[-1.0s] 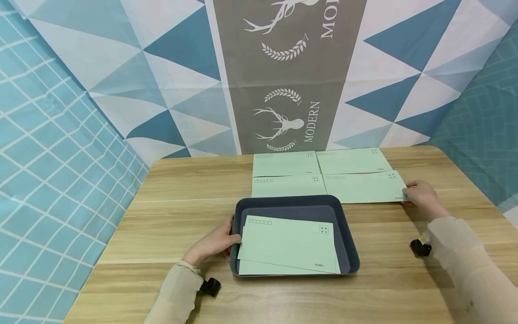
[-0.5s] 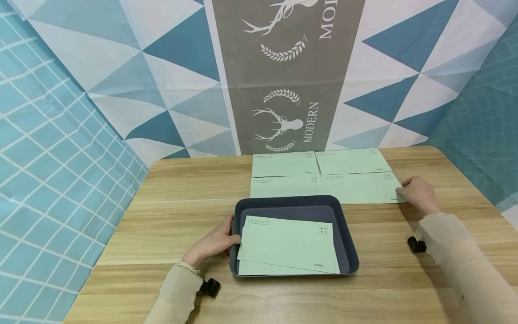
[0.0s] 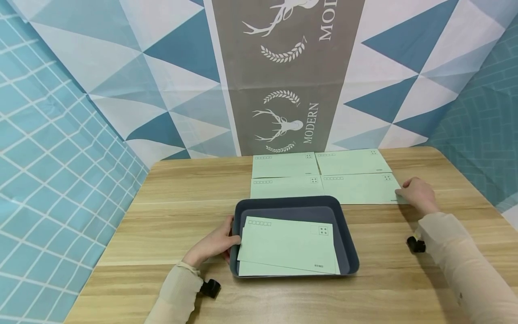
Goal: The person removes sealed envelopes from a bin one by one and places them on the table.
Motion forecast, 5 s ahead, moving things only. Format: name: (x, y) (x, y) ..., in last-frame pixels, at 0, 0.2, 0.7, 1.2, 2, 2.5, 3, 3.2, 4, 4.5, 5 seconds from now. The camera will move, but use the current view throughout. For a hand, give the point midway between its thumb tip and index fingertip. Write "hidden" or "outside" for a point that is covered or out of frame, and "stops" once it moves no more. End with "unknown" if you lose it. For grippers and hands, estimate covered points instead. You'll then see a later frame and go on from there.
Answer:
light green envelope: (287, 245) (287, 245) (287, 245) (287, 245) (287, 245) (287, 245) (287, 243) (287, 241) (288, 239) (296, 227) (326, 217)
right hand: (401, 190) (401, 191) (402, 191) (368, 187) (322, 228) (315, 236) (318, 237) (319, 236) (321, 230) (328, 208) (362, 191)

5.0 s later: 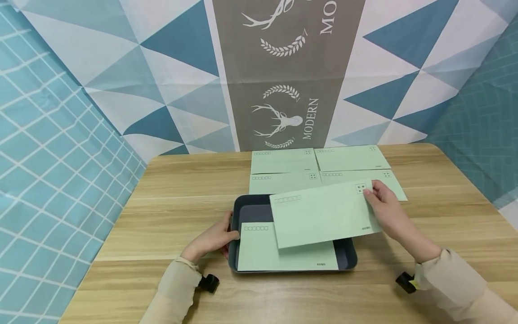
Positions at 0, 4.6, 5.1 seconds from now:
light green envelope: (325, 213) hidden (385, 220)

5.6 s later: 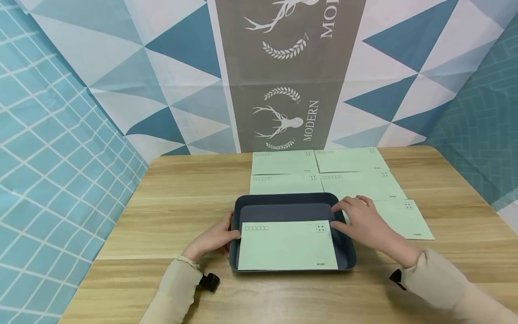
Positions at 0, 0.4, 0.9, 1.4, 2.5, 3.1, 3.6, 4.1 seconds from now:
light green envelope: (287, 245) (287, 245) (288, 245) (288, 245) (289, 242) (290, 244) (290, 245) (302, 234)
right hand: (331, 220) (319, 234) (317, 241) (318, 239) (323, 234) (327, 238) (326, 241) (344, 214)

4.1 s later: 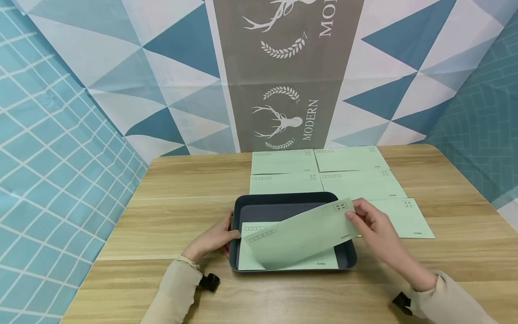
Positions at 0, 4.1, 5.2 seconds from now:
light green envelope: (302, 234) (413, 254) (413, 254)
left hand: (235, 225) (235, 224) (233, 212)

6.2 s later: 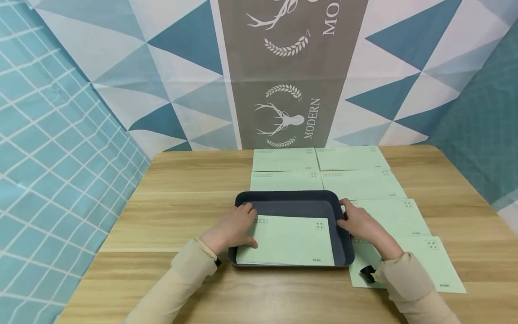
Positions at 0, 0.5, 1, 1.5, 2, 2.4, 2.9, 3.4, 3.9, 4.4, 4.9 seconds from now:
light green envelope: (285, 239) (280, 232) (274, 229) (280, 234) (259, 191) (245, 170) (234, 163) (223, 164) (219, 162) stops
left hand: (251, 234) (243, 225) (232, 248) (229, 236) (220, 184) (208, 164) (199, 158) (189, 161) (188, 165) (189, 166) (192, 166)

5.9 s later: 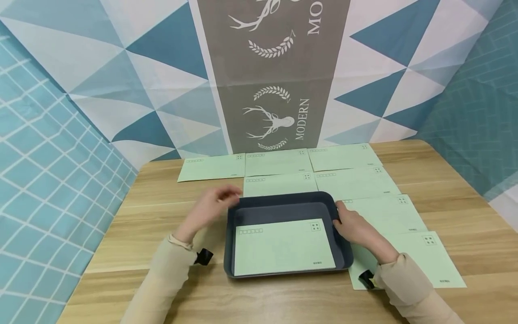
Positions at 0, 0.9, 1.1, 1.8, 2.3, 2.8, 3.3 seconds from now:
light green envelope: (283, 247) (283, 245) (283, 244) (288, 245) (293, 246) (294, 245) (289, 230)
left hand: (233, 198) (246, 244) (245, 243) (246, 236) (245, 235) (247, 225) (245, 208)

